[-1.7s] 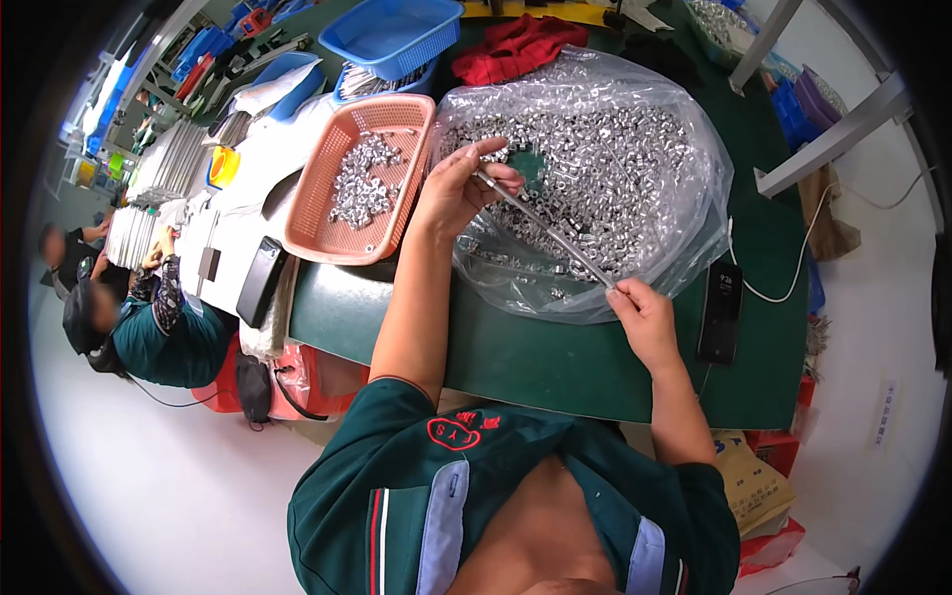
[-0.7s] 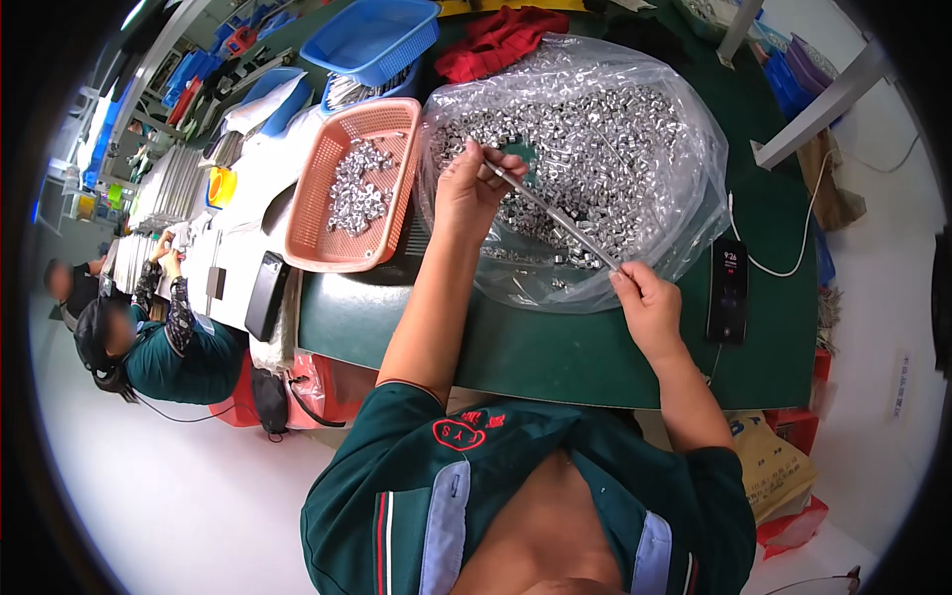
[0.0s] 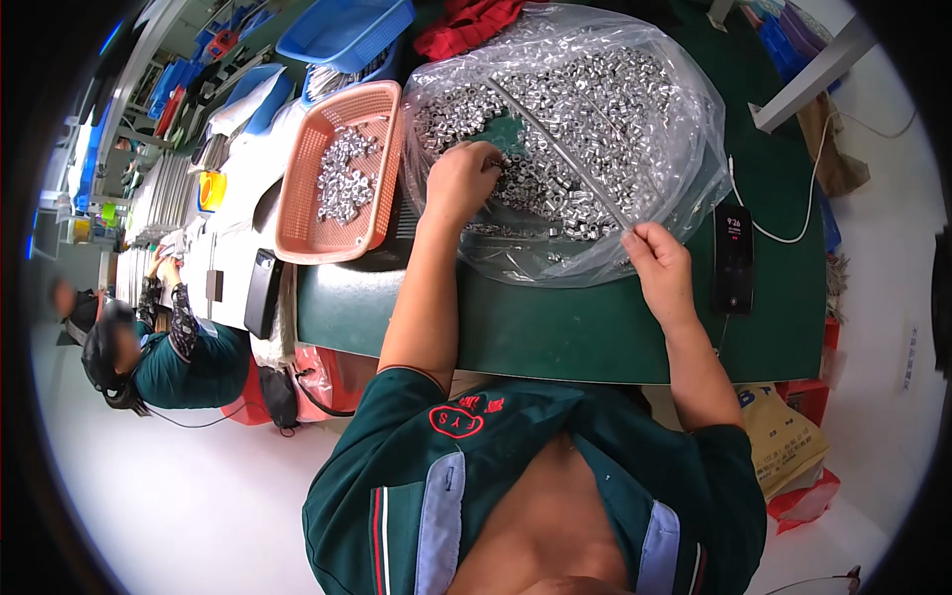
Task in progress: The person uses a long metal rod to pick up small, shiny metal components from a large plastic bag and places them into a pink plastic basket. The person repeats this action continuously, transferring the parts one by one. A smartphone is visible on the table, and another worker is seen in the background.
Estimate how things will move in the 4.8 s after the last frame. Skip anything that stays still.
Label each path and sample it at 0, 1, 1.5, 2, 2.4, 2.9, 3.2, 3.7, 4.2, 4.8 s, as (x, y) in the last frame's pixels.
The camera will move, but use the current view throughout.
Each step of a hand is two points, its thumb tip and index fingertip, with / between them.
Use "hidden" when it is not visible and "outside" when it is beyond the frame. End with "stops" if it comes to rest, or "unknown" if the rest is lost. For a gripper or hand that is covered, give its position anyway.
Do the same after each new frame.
long metal rod: (565, 152) (539, 179) (562, 156) (556, 170) (546, 173) (539, 182) (541, 179) (559, 180) (553, 163) (559, 168)
left hand: (494, 169)/(494, 156) (449, 128)/(463, 119) (479, 140)/(474, 134) (480, 137)/(477, 130) (441, 141)/(454, 128) (446, 140)/(454, 132) (443, 136)/(454, 128) (506, 161)/(507, 143) (480, 137)/(478, 128) (449, 122)/(468, 118)

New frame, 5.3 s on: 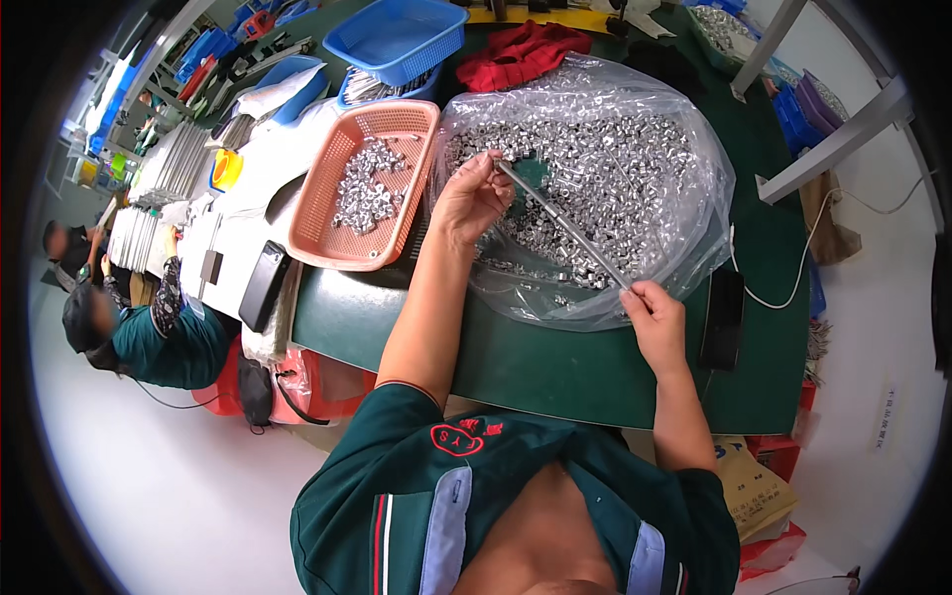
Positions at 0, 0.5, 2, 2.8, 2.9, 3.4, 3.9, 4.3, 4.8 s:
long metal rod: (564, 222) (574, 220) (571, 225) (589, 212) (583, 208) (568, 221) (584, 217) (584, 207) (577, 216)
left hand: (484, 157)/(496, 155) (482, 160)/(492, 147) (496, 160)/(500, 163) (523, 193)/(527, 179) (521, 174)/(520, 161) (487, 160)/(492, 157) (557, 209)/(563, 184) (531, 211)/(523, 202) (489, 164)/(498, 156)

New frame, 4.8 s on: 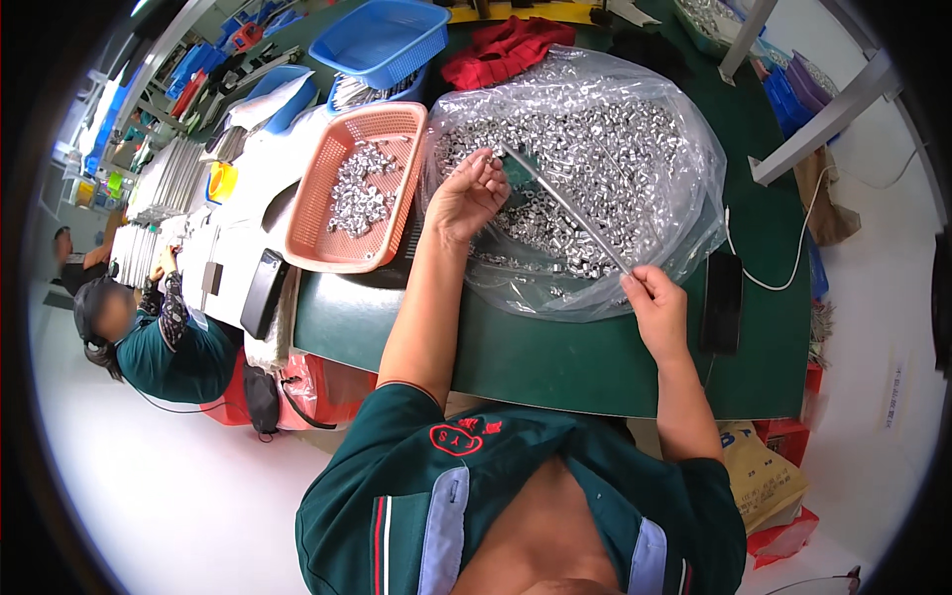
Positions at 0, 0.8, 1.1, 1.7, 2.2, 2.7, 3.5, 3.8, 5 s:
long metal rod: (568, 207) (556, 217) (551, 222) (579, 194) (581, 200) (560, 215) (574, 200) (571, 202) (556, 213)
left hand: (477, 160)/(486, 152) (474, 159)/(479, 160) (472, 158)/(478, 158) (508, 168)/(508, 151) (515, 170)/(513, 165) (479, 159)/(488, 153) (510, 225)/(514, 215) (498, 215)/(497, 204) (463, 153)/(480, 152)

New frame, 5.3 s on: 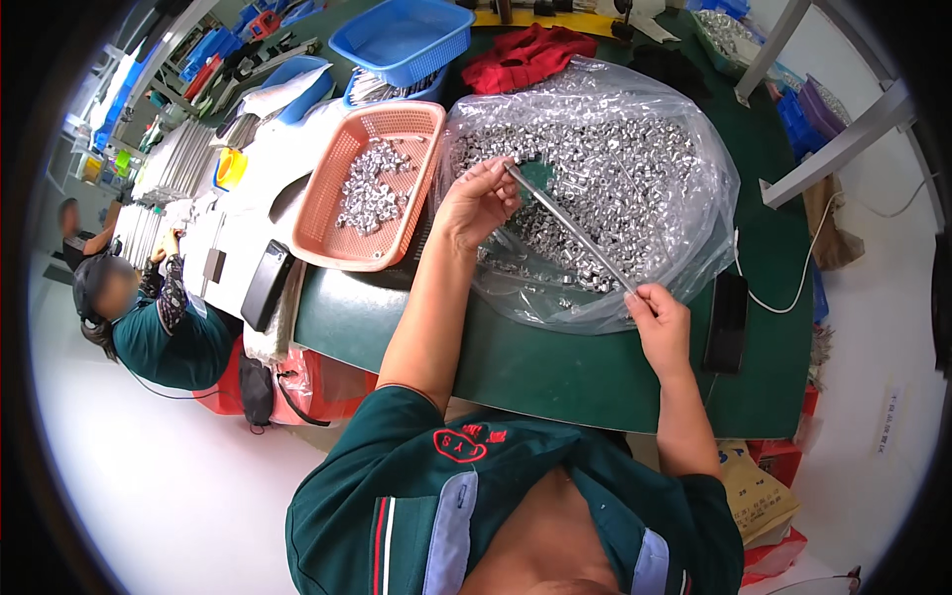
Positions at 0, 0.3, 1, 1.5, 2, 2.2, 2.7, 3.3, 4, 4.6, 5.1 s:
long metal rod: (571, 226) (582, 220) (589, 218) (588, 219) (578, 224) (574, 224) (575, 226) (570, 226) (594, 215) (600, 200) (598, 206)
left hand: (497, 163)/(507, 162) (535, 180)/(538, 169) (528, 222)/(535, 213) (526, 186)/(527, 188) (486, 164)/(494, 165) (489, 165)/(494, 164) (493, 169)/(497, 159) (527, 188)/(528, 182) (515, 218)/(519, 212) (526, 167)/(520, 163) (522, 156)/(522, 159)
right hand: (630, 296)/(635, 299) (634, 293)/(640, 294) (639, 293)/(642, 293) (636, 291)/(641, 293) (632, 295)/(637, 298) (631, 296)/(636, 297) (637, 294)/(644, 293) (631, 297)/(634, 299) (647, 293)/(650, 293) (652, 281)/(652, 285) (651, 282)/(651, 286)

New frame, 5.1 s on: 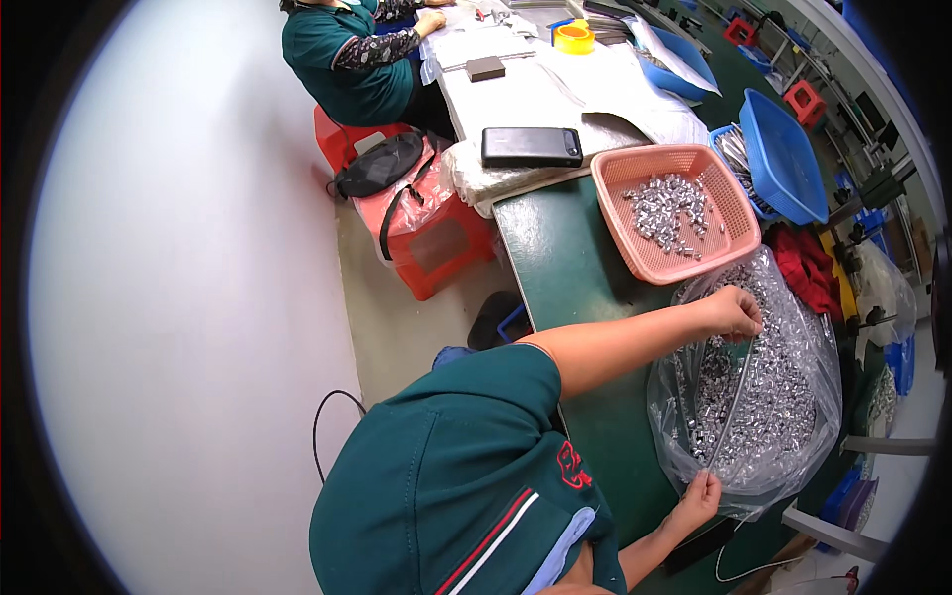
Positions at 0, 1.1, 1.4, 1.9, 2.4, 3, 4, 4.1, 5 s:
left hand: (759, 331)/(755, 331) (756, 339)/(753, 333) (756, 340)/(748, 334) (762, 341)/(754, 340) (764, 342)/(754, 341) (765, 351)/(749, 351) (764, 359)/(746, 359) (763, 356)/(745, 357) (753, 299)/(746, 316)

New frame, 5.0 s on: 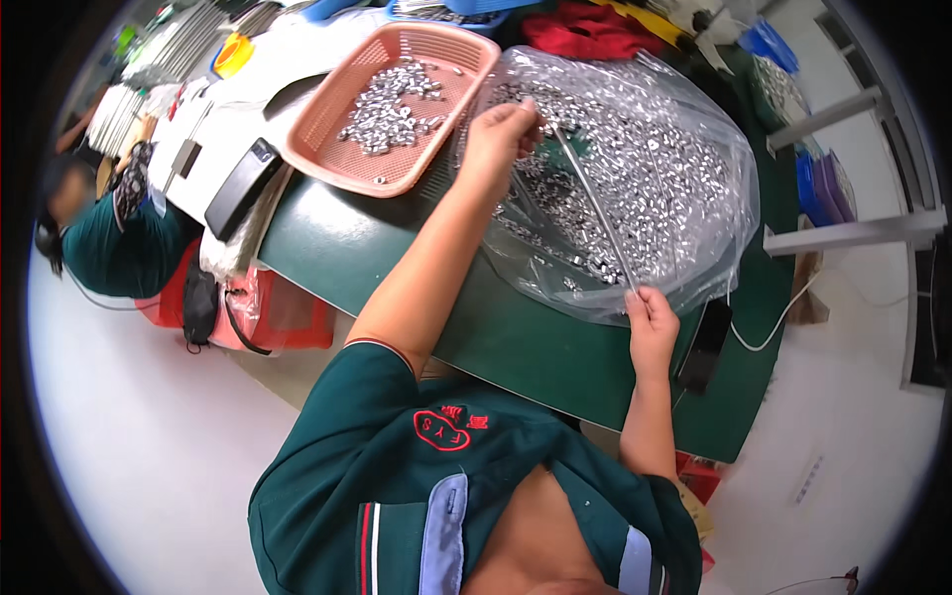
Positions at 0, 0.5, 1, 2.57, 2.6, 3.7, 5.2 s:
long metal rod: (597, 205) (611, 207) (624, 209) (594, 208) (590, 208) (645, 199) (622, 206)
left hand: (533, 104)/(543, 124) (555, 128)/(558, 141) (575, 166)/(582, 154) (534, 122)/(542, 119) (536, 123)/(543, 121) (595, 188)/(600, 181) (569, 184)/(569, 176)
right hand: (630, 294)/(632, 297) (634, 294)/(634, 299) (640, 293)/(638, 298) (628, 295)/(631, 299) (628, 296)/(631, 298) (656, 289)/(652, 292) (646, 288)/(644, 292)

